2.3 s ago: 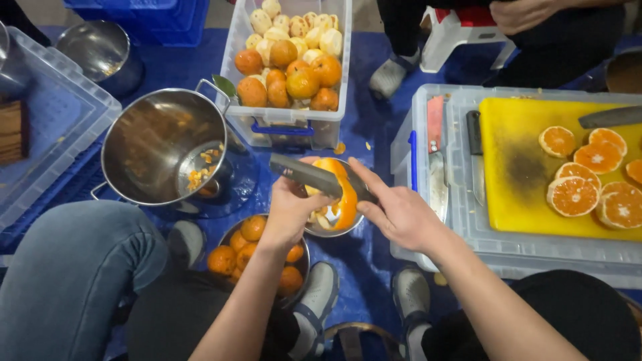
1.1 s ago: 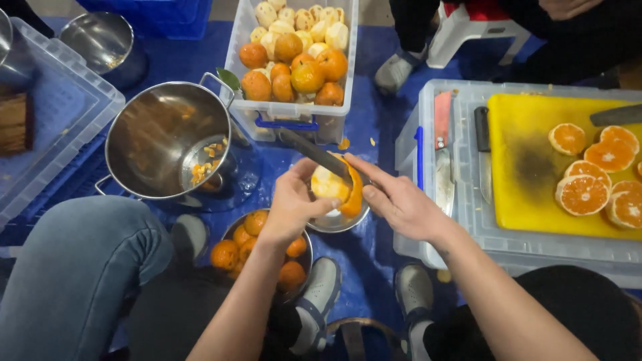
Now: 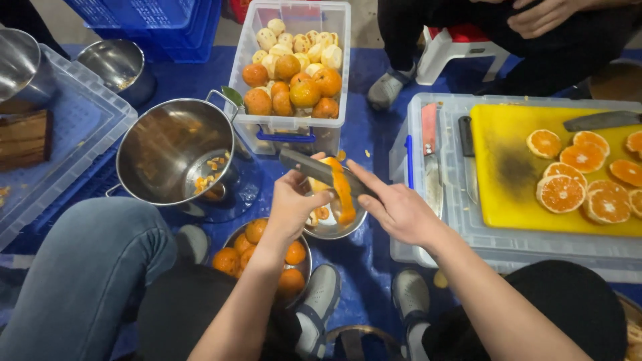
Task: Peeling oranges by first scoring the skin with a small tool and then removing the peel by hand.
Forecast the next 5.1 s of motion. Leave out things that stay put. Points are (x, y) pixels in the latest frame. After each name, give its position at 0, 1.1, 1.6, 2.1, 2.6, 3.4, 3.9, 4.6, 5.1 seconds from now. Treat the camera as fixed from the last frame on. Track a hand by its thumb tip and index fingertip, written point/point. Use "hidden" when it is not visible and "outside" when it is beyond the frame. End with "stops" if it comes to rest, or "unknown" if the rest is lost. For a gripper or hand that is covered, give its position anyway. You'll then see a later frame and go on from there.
partly peeled orange: (324, 178) (338, 193) (324, 190) (266, 140) (260, 150) (308, 195) (329, 233) (328, 235) (349, 252)
large knife with red handle: (321, 172) (329, 186) (321, 192) (329, 210) (333, 219) (357, 259) (393, 226) (368, 238) (377, 228)
left hand: (339, 199)/(325, 155) (348, 204)/(331, 174) (335, 203)/(317, 176) (271, 138)/(245, 128) (262, 162)/(246, 136) (316, 204)/(301, 180) (334, 238)/(318, 216) (339, 242)/(319, 218) (366, 265)/(350, 239)
right hand: (362, 197)/(349, 165) (374, 220)/(359, 183) (366, 226)/(353, 187) (368, 242)/(377, 197) (345, 248)/(349, 213) (365, 280)/(373, 242) (398, 263)/(413, 222) (381, 276)/(383, 231) (372, 286)/(396, 216)

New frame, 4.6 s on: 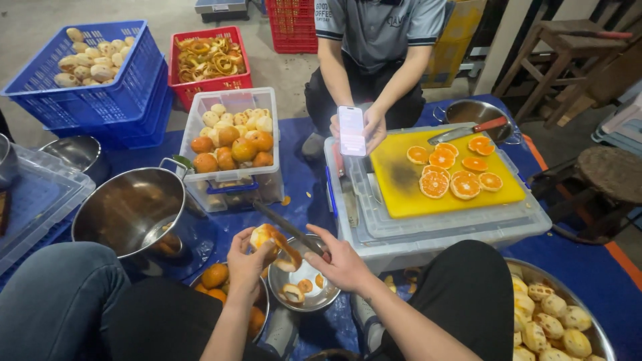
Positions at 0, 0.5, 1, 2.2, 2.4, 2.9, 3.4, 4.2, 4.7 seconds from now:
partly peeled orange: (266, 240) (286, 252) (286, 254) (288, 255) (289, 254) (284, 254) (275, 244) (273, 247) (282, 237)
large knife with red handle: (294, 231) (298, 220) (298, 218) (299, 223) (297, 224) (298, 225) (298, 224) (307, 223) (284, 244)
left hand: (274, 242)/(258, 229) (300, 258)/(286, 243) (302, 262)/(289, 245) (301, 265)/(288, 242) (303, 265)/(289, 243) (297, 265)/(284, 241) (282, 250)/(271, 232) (278, 245)/(263, 234) (289, 245)/(272, 232)
right hand: (307, 255)/(306, 226) (302, 266)/(311, 210) (306, 260)/(311, 211) (310, 258)/(312, 218) (310, 258)/(312, 219) (313, 259)/(310, 218) (306, 249)/(312, 218) (328, 252)/(328, 213) (312, 262)/(308, 237)

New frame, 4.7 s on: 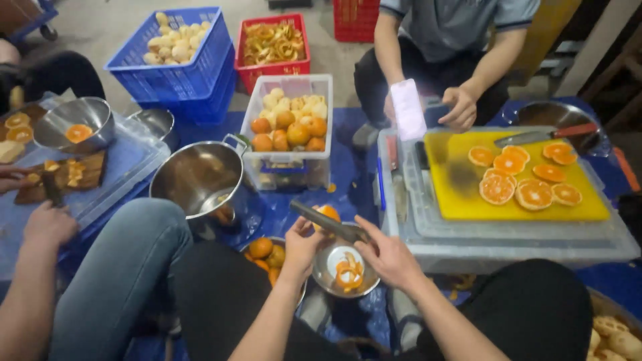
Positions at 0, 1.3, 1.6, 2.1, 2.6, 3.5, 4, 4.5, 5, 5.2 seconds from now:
large knife with red handle: (330, 224) (331, 230) (328, 227) (333, 226) (333, 222) (329, 210) (325, 220) (329, 219) (332, 214) (329, 213)
left hand: (333, 227)/(318, 212) (336, 234)/(317, 216) (338, 233)/(317, 216) (333, 232)/(315, 212) (336, 236)/(322, 214) (338, 243)/(324, 210) (337, 240)/(325, 208) (338, 243)/(322, 206) (342, 245)/(324, 210) (342, 247)/(325, 212)
right hand: (356, 245)/(353, 221) (357, 247)/(355, 223) (355, 246)/(354, 221) (362, 246)/(358, 217) (361, 243)/(358, 217) (365, 235)/(356, 212) (360, 242)/(354, 217) stops

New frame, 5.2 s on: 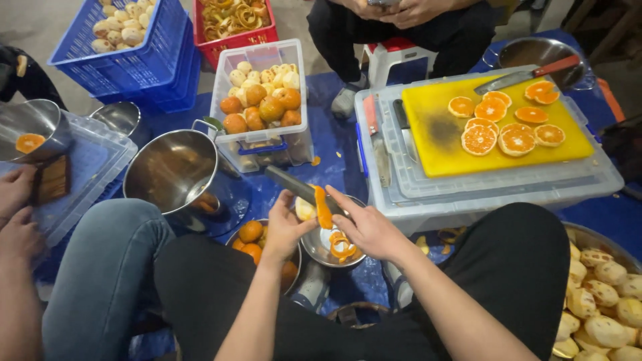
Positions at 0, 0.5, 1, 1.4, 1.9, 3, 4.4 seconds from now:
large knife with red handle: (305, 191) (302, 198) (309, 198) (310, 196) (315, 184) (307, 201) (299, 207)

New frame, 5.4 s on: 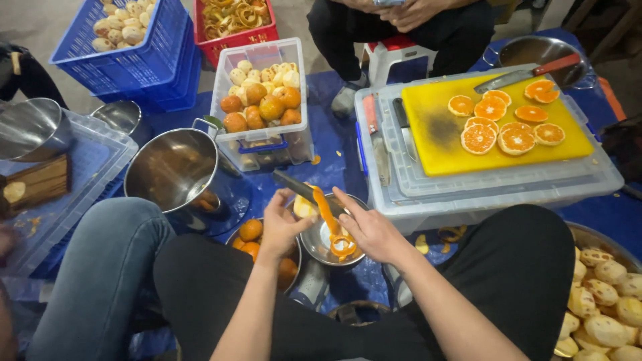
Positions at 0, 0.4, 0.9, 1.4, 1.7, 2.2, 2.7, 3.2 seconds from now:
partly peeled orange: (306, 207) (310, 200) (302, 196) (303, 198) (299, 199) (293, 197) (300, 199) (309, 203)
large knife with red handle: (307, 192) (316, 178) (376, 226) (349, 215) (345, 212) (340, 212) (348, 202) (310, 193)
left hand: (324, 223)/(302, 194) (318, 214)/(299, 185) (305, 206)/(290, 181) (296, 200)/(290, 184) (295, 200)/(293, 186) (295, 204)/(284, 185) (302, 207)/(287, 187) (318, 215)/(298, 191)
right hand: (343, 218)/(330, 191) (343, 200)/(329, 185) (370, 241)/(367, 211) (363, 232)/(368, 214) (359, 236)/(368, 222) (366, 232)/(371, 222) (362, 225)/(372, 223) (339, 223)/(339, 199)

